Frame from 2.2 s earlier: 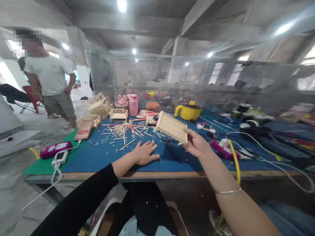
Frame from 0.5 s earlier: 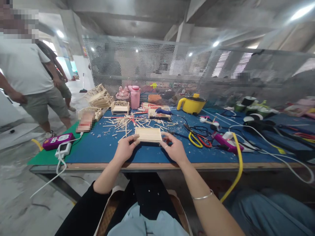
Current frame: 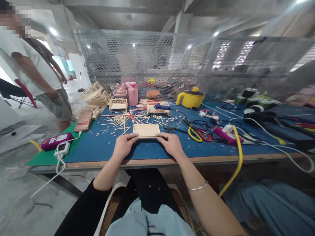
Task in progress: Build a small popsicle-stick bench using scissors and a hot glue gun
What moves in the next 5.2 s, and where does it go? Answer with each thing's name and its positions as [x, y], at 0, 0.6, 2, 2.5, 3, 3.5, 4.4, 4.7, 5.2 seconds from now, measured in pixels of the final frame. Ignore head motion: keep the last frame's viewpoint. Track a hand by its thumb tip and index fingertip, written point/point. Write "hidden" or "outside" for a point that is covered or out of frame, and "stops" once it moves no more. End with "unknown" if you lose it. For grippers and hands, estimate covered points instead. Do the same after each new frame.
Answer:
flat wooden stick bench with short legs: [146, 131] [147, 132] [142, 135] [142, 135] [142, 135] [141, 135] [145, 125] [145, 130] [147, 133]
scissors with red and yellow handles: [196, 132] [196, 132] [196, 132] [196, 130] [206, 132] [179, 128] [156, 112] [156, 110] [154, 112]
left hand: [138, 137]/[139, 135] [137, 134]/[137, 131] [135, 144]/[133, 137] [131, 143]/[129, 137] [138, 121]/[139, 119] [151, 124]/[149, 127] [138, 114]/[141, 118] [138, 116]/[140, 118] [143, 119]/[144, 120]
right hand: [158, 138]/[155, 136] [161, 137]/[159, 135] [169, 134]/[164, 125] [199, 134]/[198, 128] [201, 139]/[197, 134] [171, 126]/[168, 127] [151, 129]/[152, 112] [161, 122]/[153, 109] [161, 124]/[152, 108]

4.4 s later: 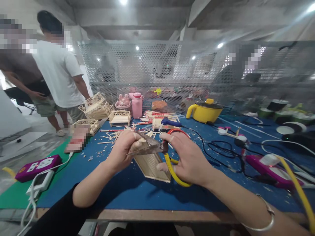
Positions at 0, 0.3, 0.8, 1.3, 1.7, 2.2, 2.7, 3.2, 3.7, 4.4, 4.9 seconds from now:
flat wooden stick bench with short legs: [150, 161] [150, 170] [153, 177] [154, 176] [156, 175] [154, 170] [156, 172] [155, 175] [155, 179] [152, 170] [157, 169]
scissors with red and yellow handles: [168, 151] [170, 148] [165, 149] [166, 151] [168, 149] [171, 145] [168, 150] [167, 151] [169, 151] [182, 142] [184, 154]
left hand: [140, 143]/[143, 144] [139, 146]/[143, 145] [146, 152]/[149, 149] [148, 153]/[149, 152] [147, 150]/[149, 150] [146, 146]/[150, 146] [148, 149]/[149, 149] [152, 155]/[152, 152] [151, 158]/[152, 155] [148, 144]/[149, 146] [131, 134]/[133, 126]
right hand: [159, 165]/[159, 138] [173, 154]/[161, 135] [173, 156]/[159, 134] [172, 152]/[167, 135] [174, 149]/[169, 141] [172, 149]/[169, 147] [177, 155]/[170, 143] [175, 152]/[170, 144] [177, 151]/[170, 141] [168, 147]/[170, 148] [164, 158]/[176, 157]

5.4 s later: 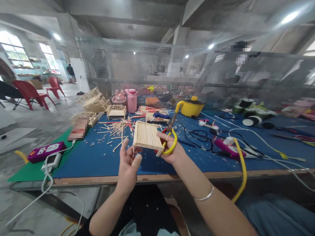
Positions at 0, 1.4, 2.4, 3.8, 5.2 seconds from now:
flat wooden stick bench with short legs: [148, 136] [153, 144] [151, 143] [146, 137] [148, 148]
scissors with red and yellow handles: [170, 134] [167, 153] [191, 145] [188, 143] [188, 143]
left hand: [139, 152]/[132, 139] [140, 151]/[150, 150] [141, 149]/[153, 144] [138, 136]/[141, 133] [127, 143]/[127, 140]
right hand: [154, 133]/[154, 133] [170, 160]/[166, 149] [177, 143]/[179, 149] [163, 141]/[157, 132] [161, 151]/[161, 143]

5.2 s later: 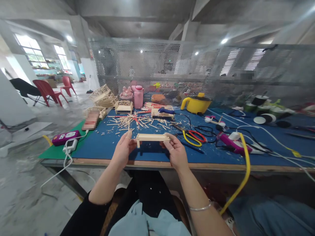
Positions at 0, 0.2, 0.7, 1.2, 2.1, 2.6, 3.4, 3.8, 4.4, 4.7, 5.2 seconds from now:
flat wooden stick bench with short legs: [152, 138] [151, 138] [150, 139] [151, 134] [152, 140] [153, 140] [142, 140] [145, 144] [149, 144] [150, 144] [151, 146]
blue hot glue gun: [166, 111] [166, 111] [166, 111] [166, 111] [166, 111] [166, 111] [166, 111] [165, 109] [167, 110] [170, 106] [177, 100]
left hand: [134, 132]/[134, 131] [139, 138]/[134, 132] [140, 140]/[135, 135] [134, 133]/[133, 125] [134, 141]/[135, 144] [135, 142]/[134, 134] [131, 132]/[135, 131] [132, 133]/[135, 133] [136, 133]/[138, 132] [137, 133]/[139, 132] [137, 134]/[140, 134]
right hand: [164, 140]/[165, 134] [165, 141]/[164, 134] [164, 142]/[164, 135] [168, 136]/[164, 123] [166, 130]/[163, 134] [163, 132]/[158, 136] [166, 122]/[166, 115] [162, 112]/[163, 110] [164, 112]/[166, 109] [168, 107]/[169, 109] [173, 102]/[175, 104]

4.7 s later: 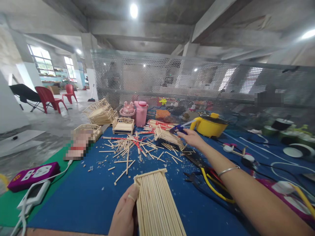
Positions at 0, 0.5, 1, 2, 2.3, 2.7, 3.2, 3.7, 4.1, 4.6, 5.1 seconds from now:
flat wooden stick bench with short legs: [158, 206] [160, 209] [159, 212] [159, 210] [159, 212] [150, 192] [159, 202] [165, 209] [166, 209] [169, 210] [167, 206]
blue hot glue gun: [179, 129] [189, 123] [183, 172] [170, 183] [173, 179] [197, 196] outside outside outside outside outside
left hand: [138, 182]/[141, 176] [138, 183]/[142, 178] [141, 187]/[149, 183] [142, 184]/[151, 180] [142, 187]/[151, 184] [137, 184]/[144, 171] [140, 202]/[150, 190] [138, 212]/[156, 196] [142, 215]/[157, 196] [146, 218]/[157, 196] [144, 214]/[152, 196]
right hand: [177, 131]/[177, 132] [185, 126]/[186, 128] [184, 185]/[178, 183] [166, 192]/[155, 172] [169, 190]/[160, 172] unknown

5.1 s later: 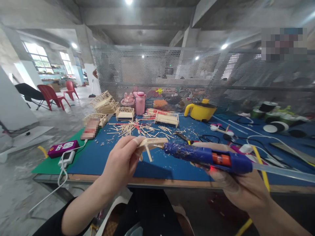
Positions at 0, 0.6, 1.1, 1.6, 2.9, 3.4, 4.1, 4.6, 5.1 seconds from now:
flat wooden stick bench with short legs: [153, 144] [153, 152] [140, 146] [128, 132] [126, 136] [131, 134] [125, 134] [127, 135] [130, 134]
blue hot glue gun: [213, 158] [197, 143] [192, 141] [184, 157] [183, 164] [182, 172] [176, 172] [180, 168] [191, 157]
left hand: [140, 146]/[145, 141] [139, 145]/[144, 143] [146, 149]/[146, 146] [136, 139]/[133, 133] [134, 141]/[128, 132] [130, 135]/[133, 131] [127, 135]/[129, 131] [130, 137]/[130, 131] [136, 137]/[135, 133]
right hand: [204, 167]/[196, 145] [183, 146]/[182, 146] [178, 143]/[177, 142] [180, 162]/[175, 167] [180, 175]/[176, 177] [174, 179]/[174, 158] [169, 180]/[172, 159] [173, 176]/[174, 158] [187, 164]/[183, 159]

